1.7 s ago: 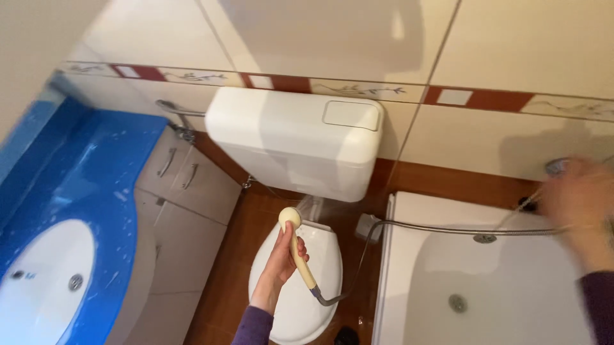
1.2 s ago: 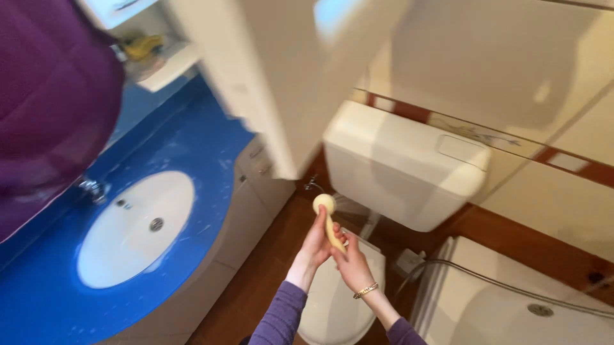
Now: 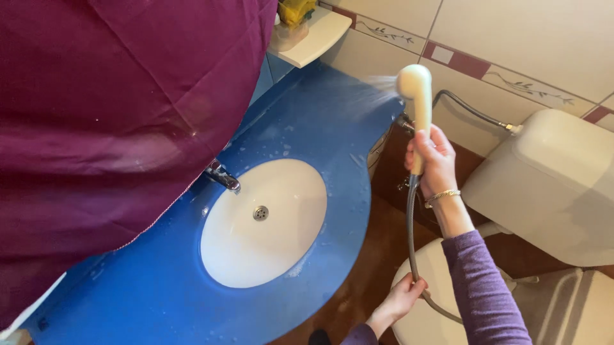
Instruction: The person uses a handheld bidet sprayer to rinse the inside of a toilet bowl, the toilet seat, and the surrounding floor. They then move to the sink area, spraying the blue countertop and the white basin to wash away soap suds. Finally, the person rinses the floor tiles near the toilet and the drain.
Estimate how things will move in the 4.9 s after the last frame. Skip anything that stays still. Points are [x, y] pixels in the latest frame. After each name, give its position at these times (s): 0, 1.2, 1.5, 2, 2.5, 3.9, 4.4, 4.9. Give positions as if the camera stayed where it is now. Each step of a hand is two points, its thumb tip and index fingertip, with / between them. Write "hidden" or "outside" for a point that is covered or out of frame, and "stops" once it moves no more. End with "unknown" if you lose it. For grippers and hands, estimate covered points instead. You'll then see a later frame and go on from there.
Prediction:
cream handheld shower sprayer with metal hose: [422, 115] [489, 21] [455, 32] [419, 69] [394, 66] [392, 138] [372, 81] [380, 103]
left hand: [423, 280]/[424, 284] [443, 171]/[459, 174] [433, 168]/[449, 173] [410, 186]/[425, 189] [393, 174]/[408, 173] [413, 248]/[428, 254] [378, 201]/[389, 198] [398, 229]/[406, 224]
right hand: [418, 131]/[415, 129] [481, 25]/[481, 20] [451, 35]/[449, 33] [419, 73]/[414, 76] [401, 67]/[387, 69] [392, 136]/[388, 141] [378, 79]/[369, 83] [380, 102]/[377, 109]

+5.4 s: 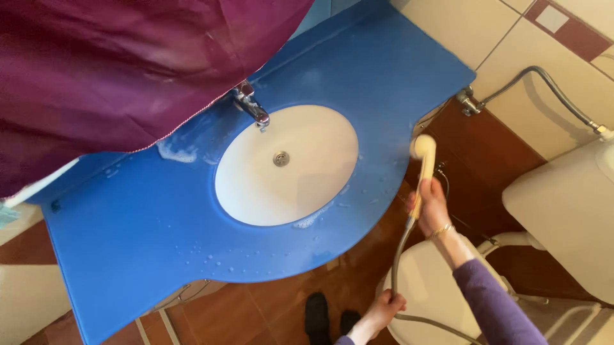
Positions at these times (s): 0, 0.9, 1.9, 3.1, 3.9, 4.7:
cream handheld shower sprayer with metal hose: [425, 175] [304, 244] [197, 274] [110, 302] [117, 324] [106, 292]
left hand: [402, 297]/[403, 302] [299, 251]/[288, 234] [195, 250]/[169, 235] [79, 303]/[69, 279] [80, 286]/[54, 271] [55, 201]/[22, 198]
right hand: [424, 180]/[418, 181] [313, 262]/[313, 243] [208, 287]/[208, 266] [126, 314]/[119, 291] [132, 329]/[125, 309] [120, 302]/[113, 281]

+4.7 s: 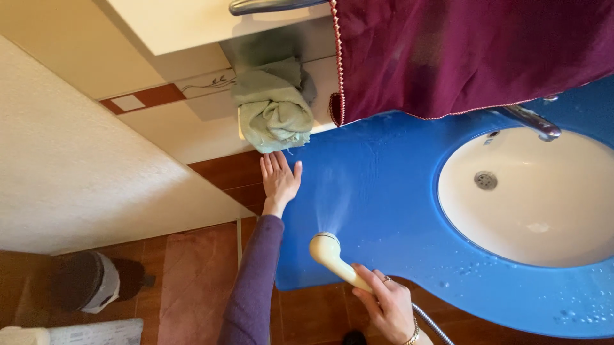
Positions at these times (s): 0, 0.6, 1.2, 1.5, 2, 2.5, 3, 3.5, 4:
cream handheld shower sprayer with metal hose: [347, 272] [387, 290] [406, 281] [384, 292] [441, 323] outside [566, 313] [438, 297] [415, 281]
left hand: [299, 162]/[276, 148] [309, 188]/[290, 171] [391, 198]/[392, 177] [313, 225]/[300, 205] [396, 245]/[385, 220] [491, 264]/[477, 236] [476, 252]/[461, 226] [325, 214]/[294, 202] [352, 195]/[344, 174]
right hand: [358, 289]/[357, 265] [396, 307]/[394, 283] [415, 301]/[416, 277] [392, 310]/[393, 286] outside/[451, 319] outside/[590, 343] [590, 328]/[579, 305] [455, 315]/[449, 295] [427, 299]/[427, 276]

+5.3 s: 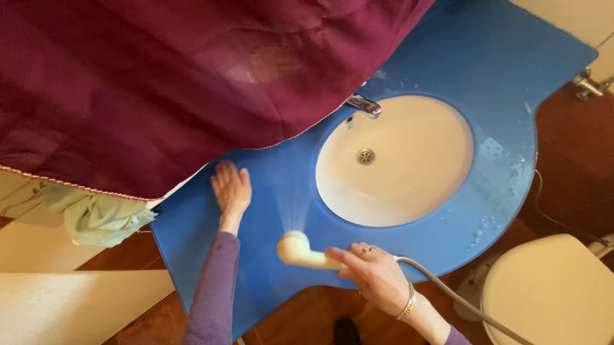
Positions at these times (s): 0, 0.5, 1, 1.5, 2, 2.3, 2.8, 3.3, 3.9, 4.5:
cream handheld shower sprayer with metal hose: [323, 260] [395, 240] [446, 138] [422, 77] [390, 199] [358, 262] [337, 269] [364, 276] [491, 265] [602, 174]
left hand: [243, 170]/[228, 162] [339, 154]/[341, 146] [342, 74]/[343, 58] [319, 56]/[324, 54] [299, 156]/[291, 140] [217, 223]/[191, 221] [256, 180]/[235, 172] [339, 206]/[347, 199] [387, 241]/[380, 216] [458, 246]/[456, 229]
right hand: [340, 268]/[330, 253] [409, 255]/[402, 233] [460, 164]/[460, 140] [434, 96]/[432, 79] [405, 217]/[399, 199] [376, 274]/[367, 254] [354, 280]/[345, 261] [381, 292]/[374, 272] [501, 288]/[496, 266] [600, 178]/[600, 171]

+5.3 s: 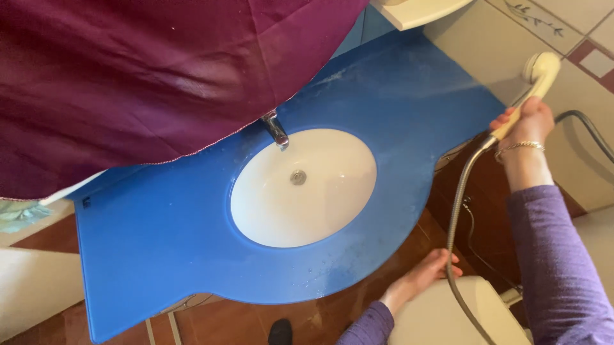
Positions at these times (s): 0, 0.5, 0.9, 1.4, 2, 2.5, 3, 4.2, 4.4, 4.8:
cream handheld shower sprayer with metal hose: [528, 98] [475, 89] [407, 140] [380, 186] [315, 239] [309, 217] [379, 251] outside outside outside
left hand: [446, 250]/[454, 262] [437, 253]/[445, 260] [408, 282]/[413, 290] [381, 322]/[386, 337] outside outside outside outside outside outside
right hand: [534, 100]/[526, 103] [476, 91]/[473, 95] [405, 142]/[406, 141] [375, 191]/[383, 182] [310, 241]/[311, 247] [302, 222]/[303, 222] [370, 265]/[381, 252] outside outside outside

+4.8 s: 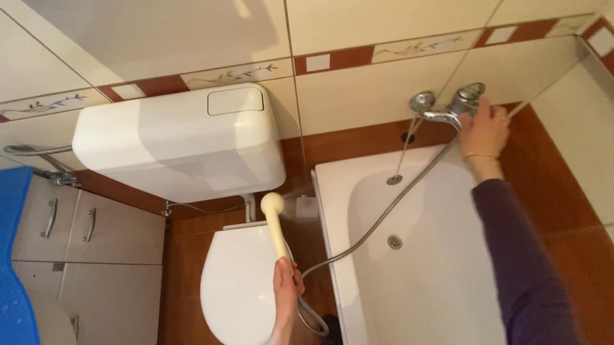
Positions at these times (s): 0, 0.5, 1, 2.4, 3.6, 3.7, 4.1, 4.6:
cream handheld shower sprayer with metal hose: [278, 238] [267, 238] [257, 221] [153, 169] [214, 177] [215, 177] [231, 181] [229, 201]
left hand: [280, 259]/[294, 270] [273, 254]/[286, 262] [265, 238]/[275, 244] [301, 273]/[305, 276] unknown

